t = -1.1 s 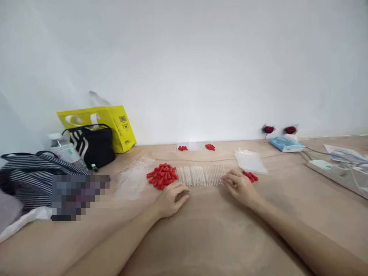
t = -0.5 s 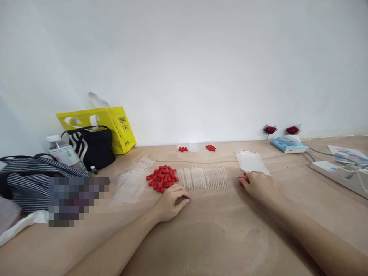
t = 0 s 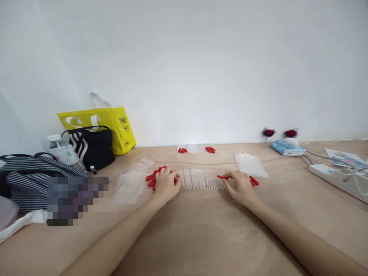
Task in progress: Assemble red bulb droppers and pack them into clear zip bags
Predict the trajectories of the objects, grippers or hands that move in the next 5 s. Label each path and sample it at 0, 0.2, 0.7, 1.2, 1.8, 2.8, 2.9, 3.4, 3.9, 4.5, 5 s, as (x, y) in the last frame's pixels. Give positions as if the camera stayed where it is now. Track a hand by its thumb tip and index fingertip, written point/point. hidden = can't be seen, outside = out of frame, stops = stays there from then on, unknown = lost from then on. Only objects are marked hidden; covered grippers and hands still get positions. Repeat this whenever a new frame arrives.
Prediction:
red rubber bulb: (222, 177) (212, 176) (212, 177) (211, 178) (208, 185) (207, 190) stops
clear glass dropper tube: hidden hidden hidden (183, 176) (193, 185) (197, 189) (197, 189) (199, 191) stops
left hand: (179, 179)/(179, 180) (182, 174)/(178, 176) (182, 173)/(179, 175) (183, 172)/(178, 174) (188, 190)/(193, 188) (191, 191)/(196, 190) (191, 191)/(196, 191) (194, 194)/(198, 193) (195, 193)/(201, 193) (196, 194)/(200, 191) (196, 194)/(197, 195)
right hand: (225, 180)/(224, 179) (215, 180)/(211, 174) (214, 180)/(210, 178) (213, 181)/(209, 179) (207, 187)/(203, 183) (205, 193)/(201, 191) (204, 193)/(201, 191) (204, 194)/(203, 195) (205, 195)/(203, 194) (206, 197)/(202, 190) (208, 194)/(205, 192)

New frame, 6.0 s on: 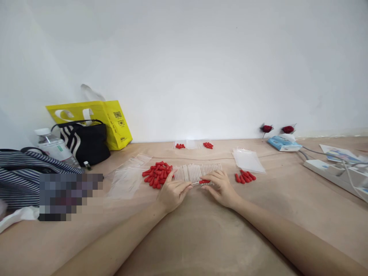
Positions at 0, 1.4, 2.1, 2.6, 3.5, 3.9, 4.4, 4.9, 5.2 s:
red rubber bulb: (205, 182) (233, 172) (232, 178) stops
clear glass dropper tube: (194, 184) (226, 166) stops
red rubber bulb: hidden hidden hidden (237, 179) (213, 180) (213, 181) (211, 180) (205, 188) (205, 189)
clear glass dropper tube: hidden hidden hidden hidden hidden (185, 168) (189, 179) (195, 187) (196, 190)
left hand: (191, 186)/(193, 186) (185, 185)/(187, 180) (187, 186)/(188, 181) (186, 186)/(187, 181) (187, 170)/(182, 172) (187, 168)/(182, 174) (190, 181)/(190, 182) (190, 189)/(195, 189) (191, 190)/(197, 190)
right hand: (204, 188)/(200, 180) (230, 170)/(232, 173) (239, 172)/(245, 173) (235, 174)/(240, 177) (213, 180)/(214, 182) (211, 181)/(211, 179) (209, 181)/(206, 182) (204, 191)/(197, 190) (203, 191)/(197, 192)

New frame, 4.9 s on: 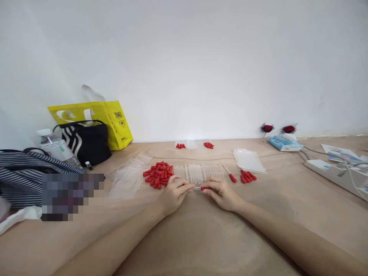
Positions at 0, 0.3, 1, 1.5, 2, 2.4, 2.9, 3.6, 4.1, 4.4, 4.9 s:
red rubber bulb: (205, 188) (206, 190) (207, 193) (209, 189) (207, 193) (206, 192) (208, 187) (241, 170) (235, 176) stops
clear glass dropper tube: (195, 187) (197, 190) (197, 193) (199, 190) (198, 193) (197, 192) (197, 188) (233, 163) (228, 167) stops
red rubber bulb: hidden hidden hidden hidden hidden hidden hidden hidden hidden (243, 179) (230, 169)
left hand: (191, 189)/(196, 189) (192, 191)/(197, 190) (193, 193)/(198, 194) (194, 191)/(199, 191) (193, 193)/(199, 193) (193, 192)/(198, 193) (193, 190)/(196, 188) (184, 186)/(187, 179) (186, 187)/(188, 180) (185, 186)/(187, 181) (187, 171)/(182, 173)
right hand: (204, 191)/(198, 190) (204, 192)/(198, 192) (202, 196)/(201, 196) (201, 194)/(198, 193) (203, 197)/(199, 197) (200, 195)/(198, 195) (204, 190)/(201, 187) (236, 167)/(237, 175) (241, 170)/(245, 175) (241, 176)/(244, 178) (230, 173)/(229, 177)

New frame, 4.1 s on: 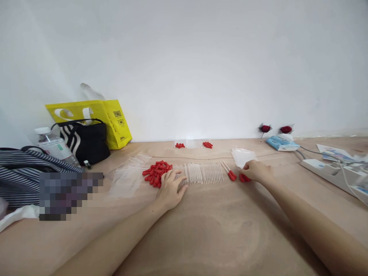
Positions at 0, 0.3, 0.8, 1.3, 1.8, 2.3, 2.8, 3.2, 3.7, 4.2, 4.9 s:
red rubber bulb: hidden (241, 178) (229, 168) (212, 191) (207, 183) (208, 184) (207, 189) (207, 192) (207, 191) (207, 187) (233, 170)
clear glass dropper tube: hidden hidden (185, 168) (187, 163) (186, 176) (192, 183) (197, 189) (197, 191) (198, 191) (198, 189) (227, 165)
left hand: (185, 185)/(187, 179) (185, 185)/(186, 180) (187, 170)/(182, 172) (189, 167)/(186, 171) (190, 179)/(188, 174) (190, 186)/(194, 187) (193, 190)/(194, 192) (194, 192)/(195, 194) (196, 191)/(196, 194) (197, 190)/(198, 189) (189, 188)/(190, 177)
right hand: (239, 169)/(244, 174) (240, 175)/(242, 177) (229, 172)/(228, 176) (210, 192)/(212, 191) (207, 185)/(203, 182) (206, 186)/(203, 186) (204, 191)/(202, 192) (203, 193)/(201, 195) (203, 193)/(200, 194) (204, 191)/(202, 189) (228, 169)/(230, 172)

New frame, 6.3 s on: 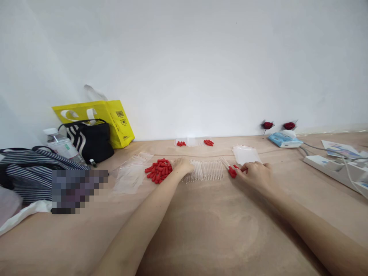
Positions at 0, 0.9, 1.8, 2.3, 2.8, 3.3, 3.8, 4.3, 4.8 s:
red rubber bulb: (243, 170) (207, 192) (205, 191) (205, 191) (205, 192) (204, 190) (207, 187) (205, 186) (238, 167)
clear glass dropper tube: (191, 168) (195, 191) (196, 191) (197, 191) (198, 192) (197, 191) (196, 189) (196, 187) (231, 161)
left hand: (193, 168)/(190, 168) (190, 192)/(193, 195) (193, 190)/(193, 194) (194, 191)/(198, 193) (195, 192)/(199, 194) (195, 192)/(199, 192) (194, 190)/(195, 191) (192, 188)/(195, 191) (188, 188)/(191, 178)
right hand: (237, 169)/(241, 175) (206, 194)/(203, 193) (205, 192)/(203, 195) (203, 193)/(201, 195) (203, 194)/(201, 196) (200, 192)/(200, 193) (203, 190)/(204, 192) (204, 189)/(201, 187) (236, 164)/(237, 170)

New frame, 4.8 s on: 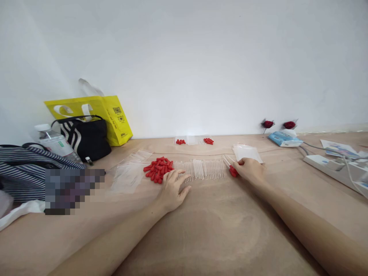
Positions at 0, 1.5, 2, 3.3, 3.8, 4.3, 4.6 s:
red rubber bulb: hidden (209, 182) (206, 191) (207, 192) stops
clear glass dropper tube: hidden (192, 166) (193, 165) (196, 192) stops
left hand: (187, 187)/(191, 177) (196, 167)/(190, 166) (196, 164)/(193, 167) (191, 192)/(196, 194) (192, 192)/(197, 193) (195, 193)/(200, 195) (195, 192)/(200, 194)
right hand: (236, 163)/(237, 169) (210, 180)/(215, 185) (206, 192)/(209, 191) (205, 194)/(204, 197) (205, 195)/(204, 197) (203, 196)/(205, 198) (201, 194)/(204, 196)

